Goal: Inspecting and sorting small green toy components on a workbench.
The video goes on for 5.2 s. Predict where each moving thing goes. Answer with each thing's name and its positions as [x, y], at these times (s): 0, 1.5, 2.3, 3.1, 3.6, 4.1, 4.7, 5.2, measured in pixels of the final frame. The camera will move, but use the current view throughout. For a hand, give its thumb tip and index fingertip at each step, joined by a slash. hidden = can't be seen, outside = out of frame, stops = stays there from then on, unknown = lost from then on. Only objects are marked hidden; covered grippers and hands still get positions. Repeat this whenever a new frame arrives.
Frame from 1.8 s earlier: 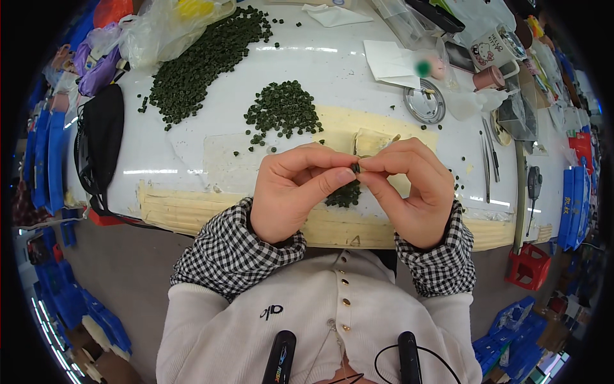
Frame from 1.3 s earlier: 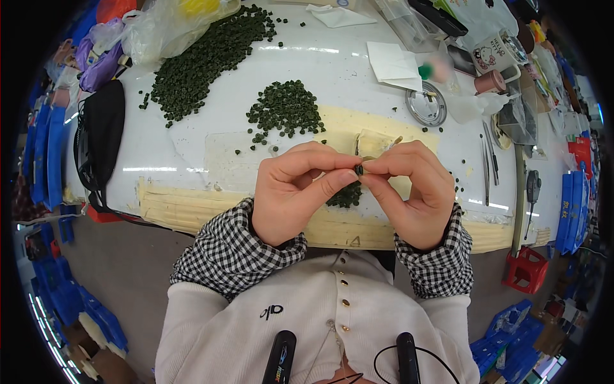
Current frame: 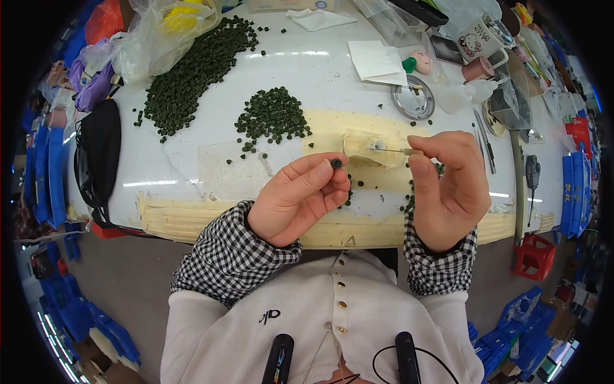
small dark green toy piece: [336, 164] [339, 165] [338, 165] [335, 164] [339, 169] [345, 174] [346, 177] [400, 168]
needle applicator with tan handle: [398, 151] [374, 159] [383, 141] stops
left hand: [319, 163]/[342, 160] [320, 163]/[346, 158] [328, 173]/[338, 157] [327, 178]/[333, 157] [331, 178]/[337, 160] [331, 182]/[339, 166] [335, 184]/[341, 167] [314, 171]/[338, 172]
right hand: [409, 151]/[416, 139] [388, 158]/[386, 145] [394, 145]/[399, 132] [359, 190]/[349, 164] [356, 188]/[353, 161] [358, 184]/[359, 169] [357, 184]/[356, 167] [403, 175]/[408, 162]

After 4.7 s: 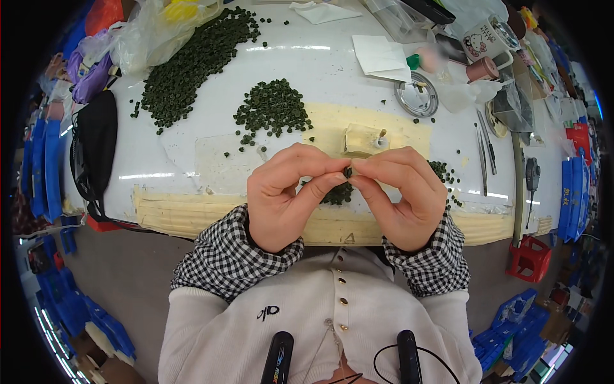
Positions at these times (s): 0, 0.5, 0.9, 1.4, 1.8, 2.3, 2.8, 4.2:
small dark green toy piece: [347, 173] [403, 165] [469, 129] [468, 122] stops
small dark green toy piece: hidden hidden hidden hidden hidden hidden [265, 139] [237, 143]
left hand: [335, 180]/[342, 163] [314, 166]/[338, 168] [300, 155]/[332, 166] [289, 150]/[323, 160] [264, 180]/[258, 165] [264, 154]/[245, 132] [255, 156]/[260, 141] [226, 144]/[236, 131]
right hand: [357, 181]/[357, 163] [404, 172]/[410, 159] [472, 130]/[473, 125] [476, 137]/[477, 134] [484, 146]/[485, 143] [463, 176]/[464, 168] [445, 189]/[446, 177] [418, 192]/[420, 184]

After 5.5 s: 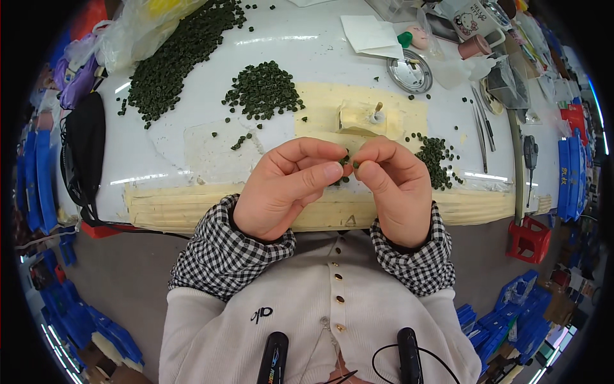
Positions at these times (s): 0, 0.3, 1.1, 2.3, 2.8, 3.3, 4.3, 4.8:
small dark green toy piece: [356, 164] [354, 161] [353, 160] [344, 163] [354, 168] [350, 166] stops
left hand: [327, 169]/[337, 152] [338, 172]/[340, 152] [340, 173]/[340, 156] [323, 161]/[336, 160] [336, 178]/[340, 162] [335, 177]/[337, 160] stops
right hand: [363, 171]/[356, 157] [362, 165]/[353, 154] [358, 168]/[354, 160] [350, 180]/[350, 160] [357, 178]/[357, 160] [355, 172]/[359, 157] stops

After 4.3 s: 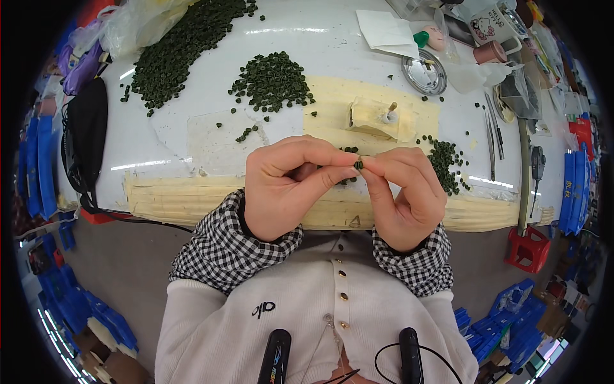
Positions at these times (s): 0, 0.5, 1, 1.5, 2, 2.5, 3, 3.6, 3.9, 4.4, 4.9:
needle applicator with tan handle: [392, 108] [392, 108] [392, 108] [392, 108] [392, 108] [392, 108] [392, 108] [394, 159] [384, 160] [383, 157] [379, 162]
right hand: [364, 172]/[370, 159] [366, 171]/[371, 157] [390, 156]/[396, 142] [364, 169]/[368, 155] [364, 170]/[367, 154] [366, 169]/[369, 152] [395, 115]/[403, 103] [394, 158]/[403, 142] [381, 160]/[390, 146] [380, 160]/[391, 143] [386, 161]/[390, 150]

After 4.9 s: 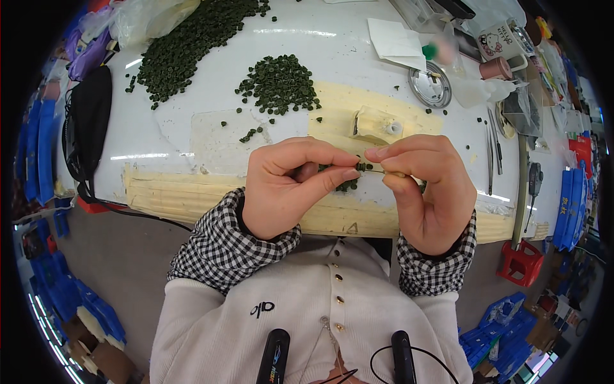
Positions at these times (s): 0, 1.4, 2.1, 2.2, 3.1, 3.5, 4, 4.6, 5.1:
needle applicator with tan handle: [384, 173] [402, 121] stops
small dark green toy piece: [360, 166] [352, 151] [357, 152] [351, 153] hidden hidden hidden hidden hidden
small dark green toy piece: [363, 166] [355, 151] [360, 151] [354, 152] hidden hidden hidden hidden hidden
small dark green toy piece: hidden hidden hidden hidden [264, 143] [286, 149] [316, 158] [352, 170] [365, 184]
small dark green toy piece: hidden hidden hidden hidden hidden hidden [404, 179] [379, 184] [373, 184]
left hand: [345, 177]/[351, 160] [336, 166]/[341, 151] [343, 164]/[346, 150] [341, 167]/[341, 154] [255, 138]/[271, 111] [256, 139]/[285, 129] [299, 148]/[321, 142] [339, 175]/[354, 162] [354, 189]/[361, 175]
right hand: [390, 172]/[395, 162] [373, 175]/[367, 147] [374, 175]/[369, 148] [392, 167]/[393, 153] [426, 156]/[428, 150] [438, 166]/[443, 165] [401, 187]/[403, 170] [375, 195]/[375, 174] [371, 192]/[374, 168]

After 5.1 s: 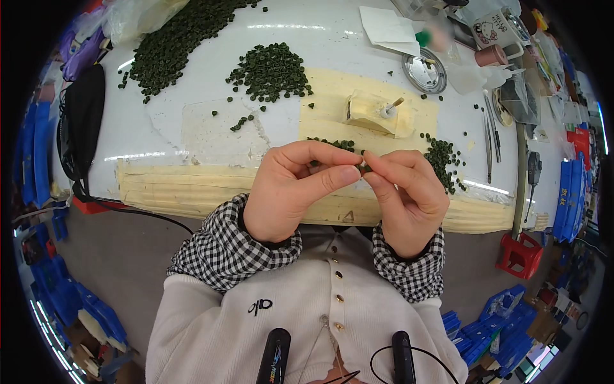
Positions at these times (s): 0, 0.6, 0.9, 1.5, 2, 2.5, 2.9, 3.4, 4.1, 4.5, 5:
needle applicator with tan handle: [396, 103] [396, 103] [396, 103] [396, 103] [396, 103] [396, 103] [396, 103] [396, 103] [396, 103] [393, 105] [395, 147]
small dark green toy piece: [360, 169] [363, 166] [360, 152] [355, 145] [355, 145] [353, 148] [360, 155] [361, 160] [359, 155] stops
small dark green toy piece: [367, 169] [366, 168] [364, 153] [358, 145] [358, 146] [356, 148] [363, 155] [364, 160] [363, 154] stops
left hand: [348, 174]/[355, 160] [351, 171]/[356, 160] [348, 161]/[353, 146] [343, 156]/[349, 137] [343, 155]/[345, 138] [341, 159]/[344, 145] [339, 167]/[343, 155] [340, 171]/[344, 159] [341, 167]/[345, 155] stops
right hand: [366, 177]/[369, 152] [366, 177]/[370, 154] [366, 175]/[368, 143] [363, 174]/[361, 145] [365, 174]/[363, 145] [369, 171]/[360, 147] [369, 169]/[372, 150] [368, 166]/[373, 153] [405, 134]/[415, 112] [408, 110]/[412, 101] [396, 144]/[397, 133]

